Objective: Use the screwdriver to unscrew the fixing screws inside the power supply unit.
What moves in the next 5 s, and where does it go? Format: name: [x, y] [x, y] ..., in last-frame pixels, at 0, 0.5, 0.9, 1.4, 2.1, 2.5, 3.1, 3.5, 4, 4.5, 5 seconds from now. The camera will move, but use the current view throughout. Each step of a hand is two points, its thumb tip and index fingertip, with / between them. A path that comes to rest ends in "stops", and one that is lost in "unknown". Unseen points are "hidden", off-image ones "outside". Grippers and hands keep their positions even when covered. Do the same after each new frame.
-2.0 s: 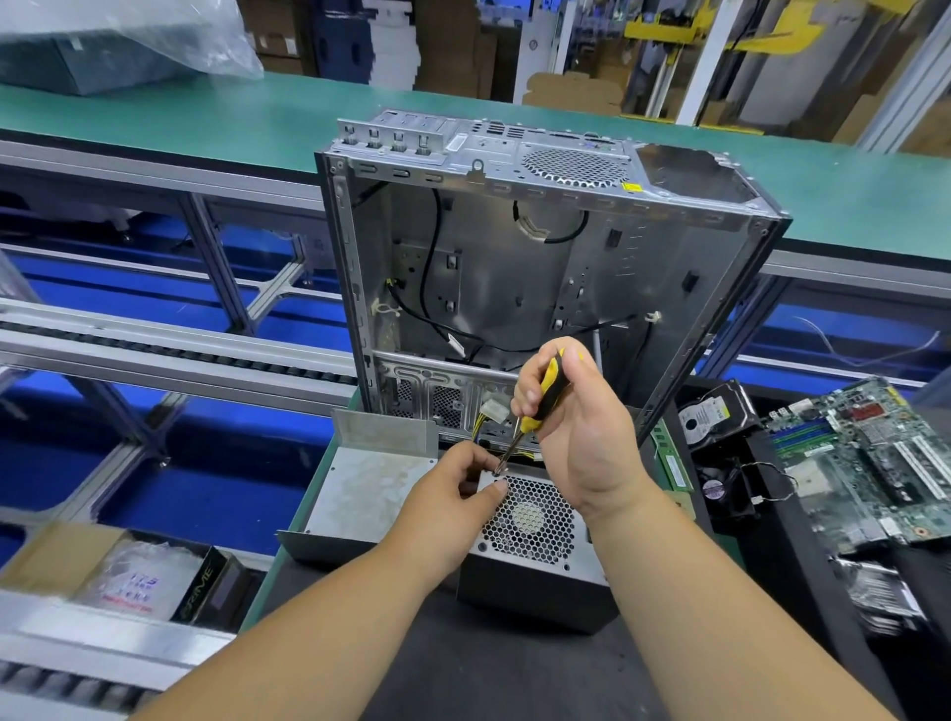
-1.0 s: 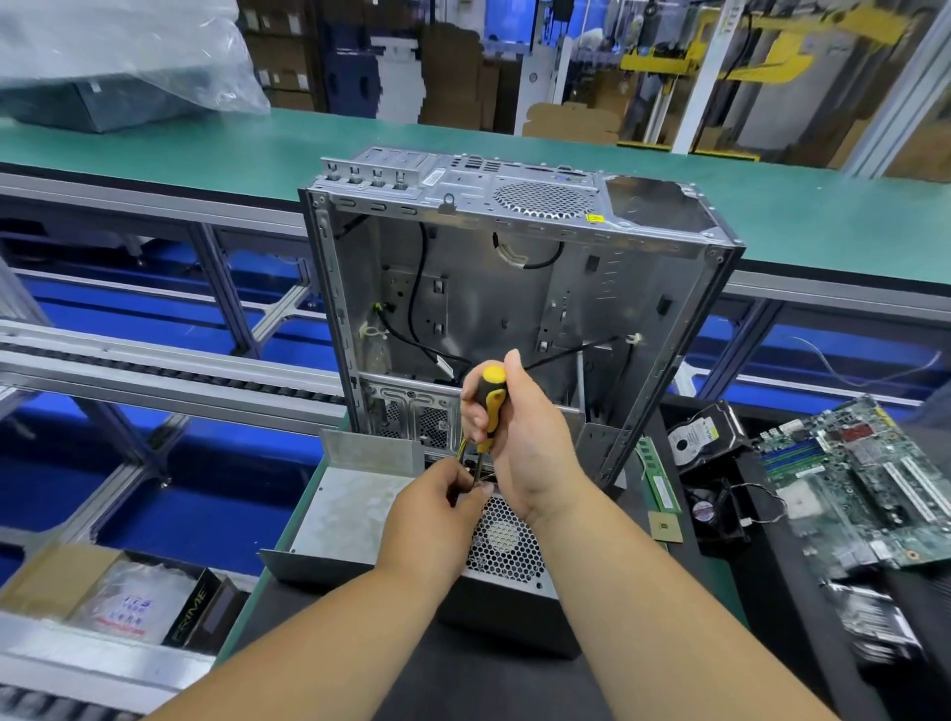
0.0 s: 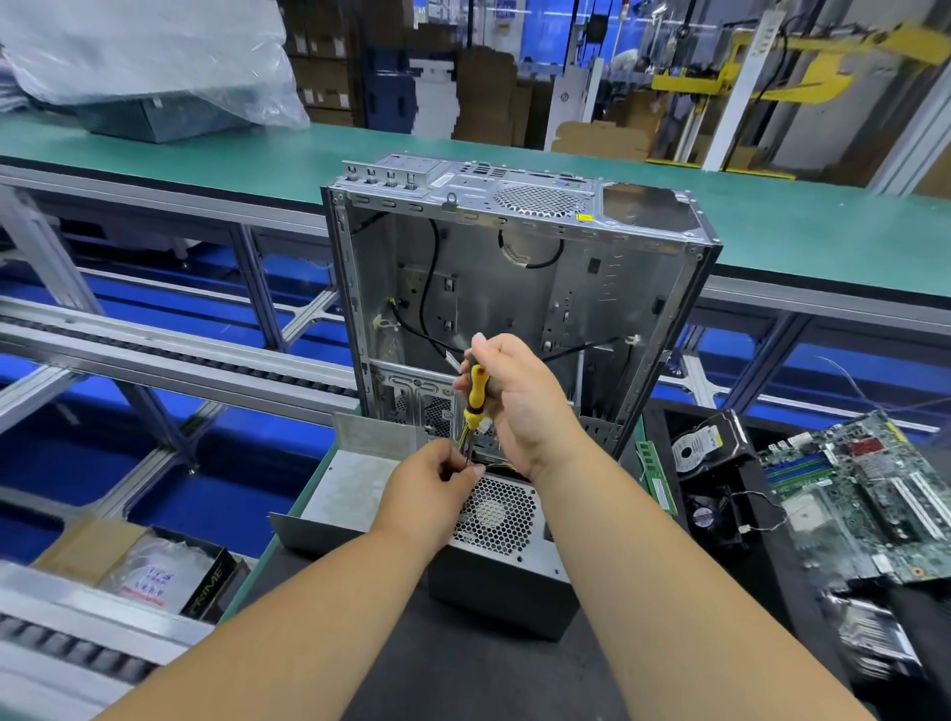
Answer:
right hand: [471, 339]/[469, 363] [477, 334]/[435, 358] [478, 341]/[461, 356] [475, 341]/[464, 355] [494, 330]/[479, 356] [486, 335]/[461, 355] [479, 336]/[468, 359] [499, 327]/[460, 360] [482, 343]/[462, 355] [468, 343]/[472, 355] [478, 346]/[441, 342]

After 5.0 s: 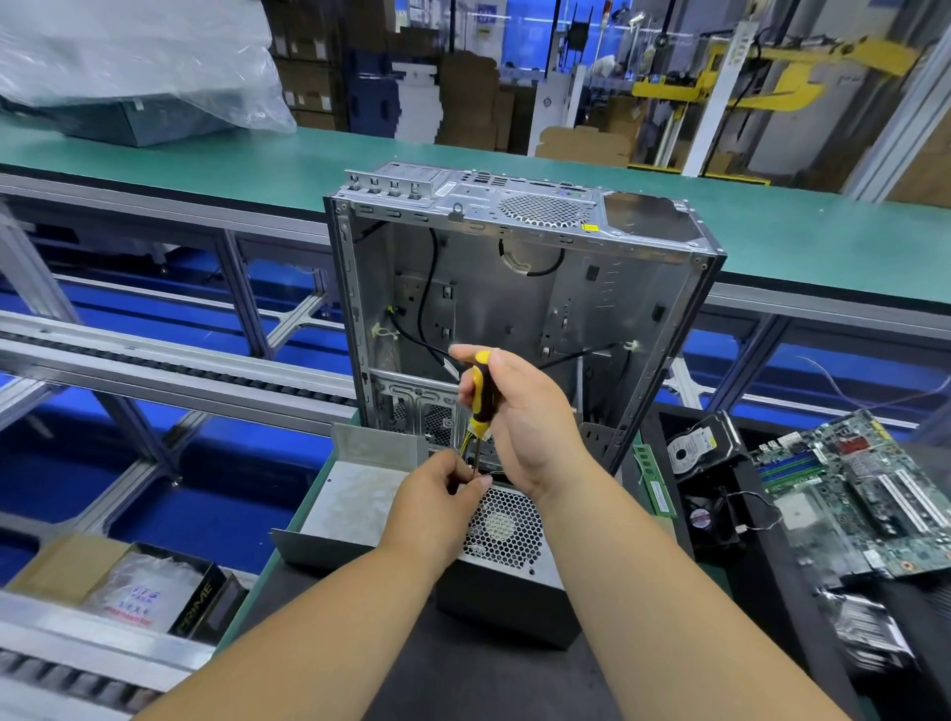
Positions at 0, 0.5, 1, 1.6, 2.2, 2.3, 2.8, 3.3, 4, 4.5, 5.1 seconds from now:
right hand: [488, 356]/[450, 353] [487, 357]/[460, 365] [492, 350]/[488, 367] [477, 345]/[474, 365] [493, 335]/[453, 365] [481, 340]/[462, 364] [500, 344]/[458, 363] [479, 351]/[461, 363] [477, 352]/[457, 362] [478, 355]/[481, 369] [490, 349]/[462, 363]

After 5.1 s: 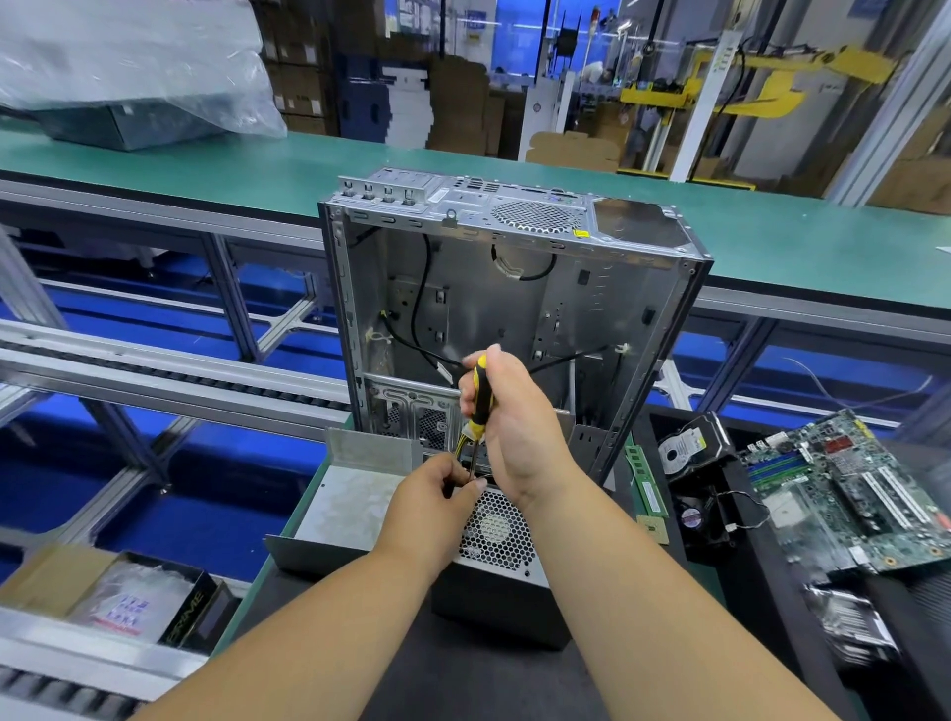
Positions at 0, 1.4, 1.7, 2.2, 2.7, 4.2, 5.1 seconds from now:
yellow and black screwdriver: [480, 409] [492, 403] [489, 408] [500, 399] [498, 443] [653, 542] [615, 563]
left hand: [476, 478]/[465, 494] [480, 477]/[465, 493] [480, 478]/[465, 492] [482, 478]/[469, 487] [484, 478]/[468, 487] [502, 494]/[522, 489] [531, 504]/[558, 497]
right hand: [484, 352]/[457, 367] [510, 340]/[469, 375] [486, 352]/[474, 371] [526, 343]/[472, 353] [472, 454]/[487, 458] [637, 551]/[632, 549] [620, 574]/[613, 565]

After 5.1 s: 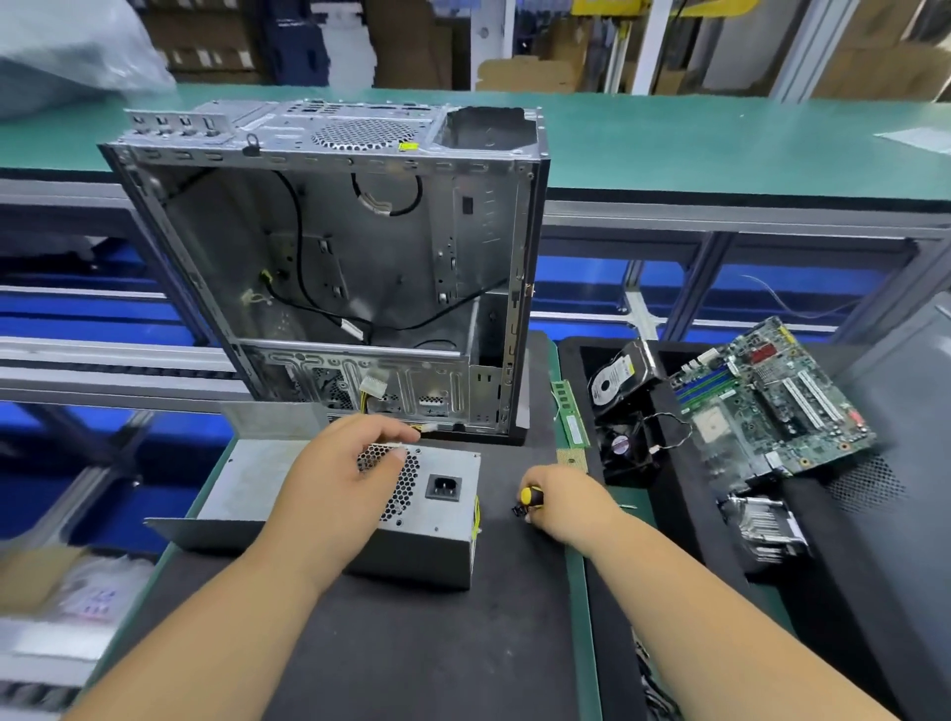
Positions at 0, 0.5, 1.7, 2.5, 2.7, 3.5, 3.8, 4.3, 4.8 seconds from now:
yellow and black screwdriver: [528, 498] [538, 396] [300, 447] [277, 428] [258, 434] [245, 439] [262, 436] [273, 433] [275, 434]
left hand: [396, 452]/[417, 441] [355, 484]/[367, 457] [324, 522]/[315, 494] [329, 514]/[312, 506] [329, 517]/[311, 516] stops
right hand: [532, 508]/[525, 500] [516, 405]/[512, 394] [292, 432]/[285, 417] [257, 413]/[259, 387] [253, 384]/[230, 385] [253, 378]/[209, 397] [260, 367]/[249, 388] [286, 368]/[249, 393] [277, 361]/[271, 390]

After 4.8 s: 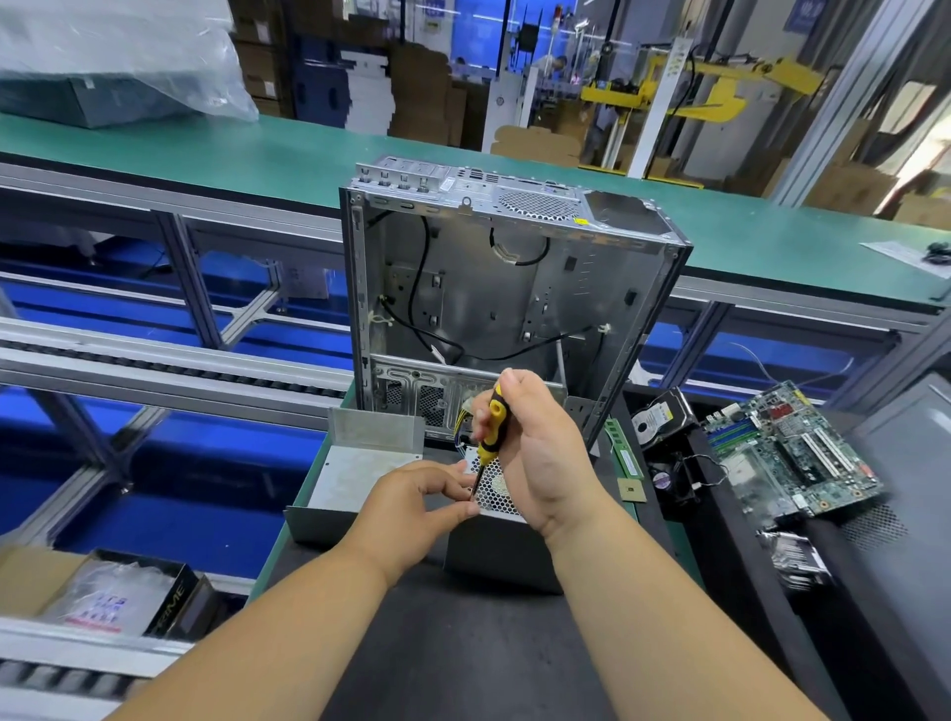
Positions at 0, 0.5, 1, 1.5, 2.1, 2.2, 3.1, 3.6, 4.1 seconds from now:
right hand: [497, 375]/[492, 397] [511, 365]/[472, 395] [492, 375]/[484, 397] [503, 362]/[469, 401] [505, 372]/[483, 392] [507, 368]/[477, 395] [494, 370]/[466, 389] [491, 383]/[485, 405] [503, 369]/[459, 397]

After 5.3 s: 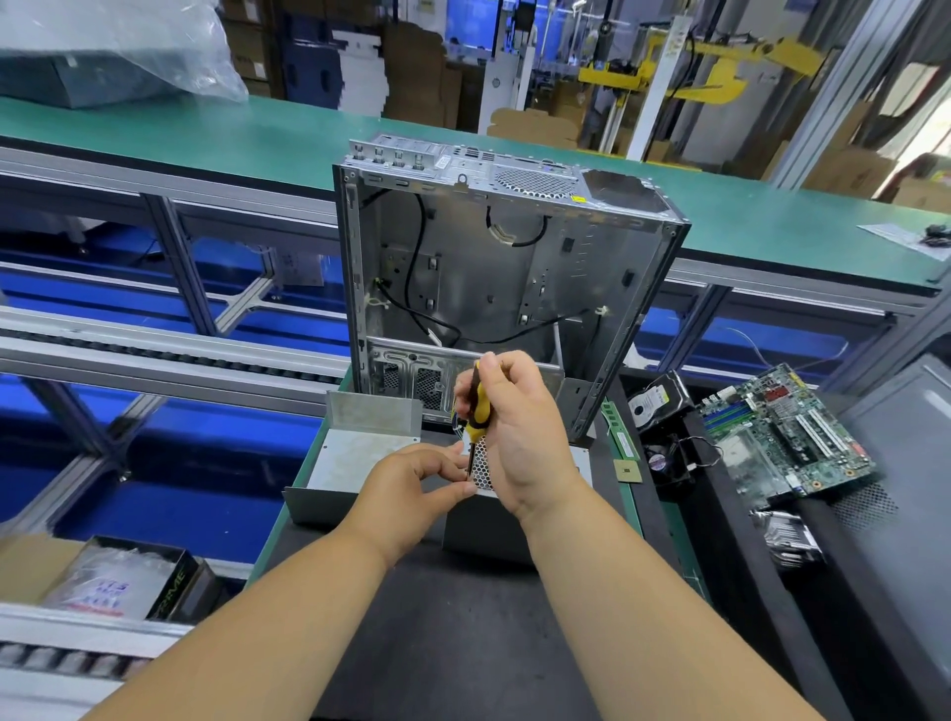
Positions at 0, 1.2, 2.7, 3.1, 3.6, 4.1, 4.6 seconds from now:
right hand: [479, 360]/[471, 379] [486, 364]/[454, 375] [489, 351]/[447, 372] [468, 357]/[463, 377] [500, 347]/[458, 376] [480, 352]/[465, 375] [481, 362]/[471, 376]

